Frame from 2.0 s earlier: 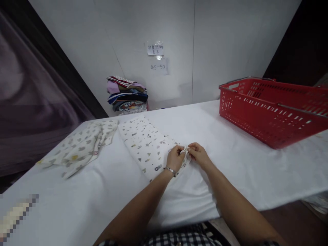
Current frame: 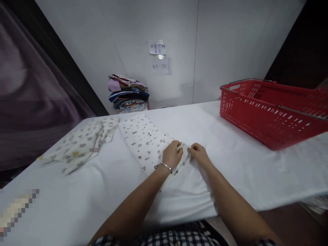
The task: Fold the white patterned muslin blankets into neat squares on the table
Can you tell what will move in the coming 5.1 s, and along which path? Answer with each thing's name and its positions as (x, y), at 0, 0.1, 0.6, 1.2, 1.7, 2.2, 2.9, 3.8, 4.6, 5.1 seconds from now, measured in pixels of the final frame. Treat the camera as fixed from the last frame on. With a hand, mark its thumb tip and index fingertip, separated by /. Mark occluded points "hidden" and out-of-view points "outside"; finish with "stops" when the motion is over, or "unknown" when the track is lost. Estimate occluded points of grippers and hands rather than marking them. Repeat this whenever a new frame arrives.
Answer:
white muslin blanket with small colorful prints: (150, 146) (151, 145) (151, 144) (150, 144) (149, 145) (148, 148) (149, 148) (139, 151) (140, 152) (144, 149)
left hand: (181, 149)/(181, 147) (182, 150)/(183, 148) (183, 153)/(186, 150) (180, 169)/(179, 152) (164, 180)/(169, 161) (191, 185)/(193, 182) (180, 195)/(176, 188) (185, 180)/(184, 176) (164, 200)/(162, 201) (164, 197)/(163, 200)
right hand: (189, 148)/(191, 150) (188, 148)/(191, 150) (189, 147)/(188, 146) (189, 147)/(189, 144) (189, 148)/(187, 145) (188, 149)/(186, 146) (189, 149)/(187, 147) (171, 143)/(170, 141) (179, 146)/(178, 144) (186, 159)/(187, 158)

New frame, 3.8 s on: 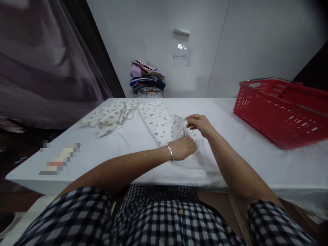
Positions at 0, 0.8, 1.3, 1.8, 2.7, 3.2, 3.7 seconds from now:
white muslin blanket with small colorful prints: (161, 123) (160, 125) (162, 125) (162, 126) (164, 130) (174, 141) (177, 143)
left hand: (195, 152)/(194, 150) (175, 165)/(173, 166) (175, 164)/(173, 167) (178, 178)/(173, 180) (170, 162)/(170, 157) (198, 188)/(193, 180) (168, 141)/(166, 133)
right hand: (188, 121)/(187, 119) (193, 126)/(192, 125) (196, 140)/(197, 139) (198, 141)/(201, 142) (196, 138)/(198, 139) (215, 149)/(215, 148) (216, 154)/(217, 151)

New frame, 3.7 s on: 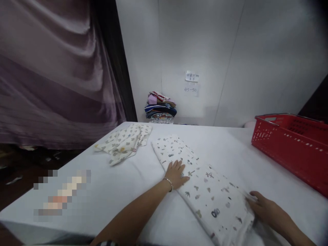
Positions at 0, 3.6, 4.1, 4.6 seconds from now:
white muslin blanket with small colorful prints: (197, 179) hidden (180, 164) (188, 175)
right hand: (249, 200)/(248, 195) (263, 195)/(263, 195) (250, 196)/(251, 192) (259, 198)/(270, 206)

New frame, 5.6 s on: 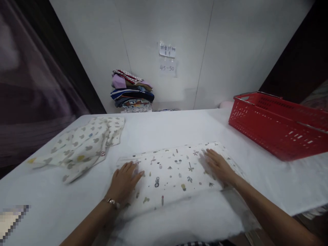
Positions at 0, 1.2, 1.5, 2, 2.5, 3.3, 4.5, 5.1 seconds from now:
left hand: (140, 173)/(139, 165) (172, 156)/(173, 159) (171, 153)/(173, 154) (175, 155)/(174, 157) (175, 156)/(176, 157) (172, 154)/(175, 156) (173, 151)/(173, 153) (173, 152)/(174, 152)
right hand: (207, 160)/(204, 153) (197, 150)/(194, 149) (196, 149)/(194, 149) (197, 150)/(193, 149) (197, 150)/(193, 149) (197, 149)/(193, 146) stops

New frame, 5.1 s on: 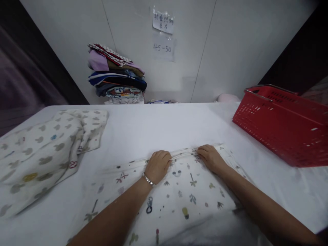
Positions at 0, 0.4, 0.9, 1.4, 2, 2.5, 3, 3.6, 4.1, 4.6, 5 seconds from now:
left hand: (171, 160)/(172, 160) (171, 161)/(172, 162) (170, 161)/(172, 160) (170, 160)/(172, 156) (170, 161)/(173, 160) (170, 162)/(173, 162) (170, 159)/(171, 157) (168, 156)/(168, 156) (169, 157)/(169, 157) (168, 155)/(167, 157) (168, 153)/(167, 157)
right hand: (199, 154)/(196, 154) (199, 155)/(196, 154) (200, 155)/(196, 154) (197, 153)/(195, 154) (198, 153)/(196, 154) (201, 156)/(196, 152) (194, 149)/(192, 150) (206, 149)/(205, 144) (204, 150)/(204, 149) (202, 146)/(200, 147) (217, 146)/(214, 143)

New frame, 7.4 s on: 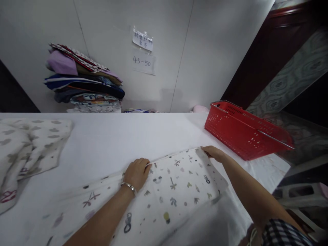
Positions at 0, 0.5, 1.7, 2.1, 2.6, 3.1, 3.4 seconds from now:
white muslin blanket with small colorful prints: (152, 198) (152, 198) (153, 199) (152, 199) (154, 200) (157, 205) (157, 205)
right hand: (200, 148)/(201, 153) (202, 152)/(199, 153) (201, 150)/(201, 152) (187, 160)/(187, 149) (189, 159)/(192, 149) unknown

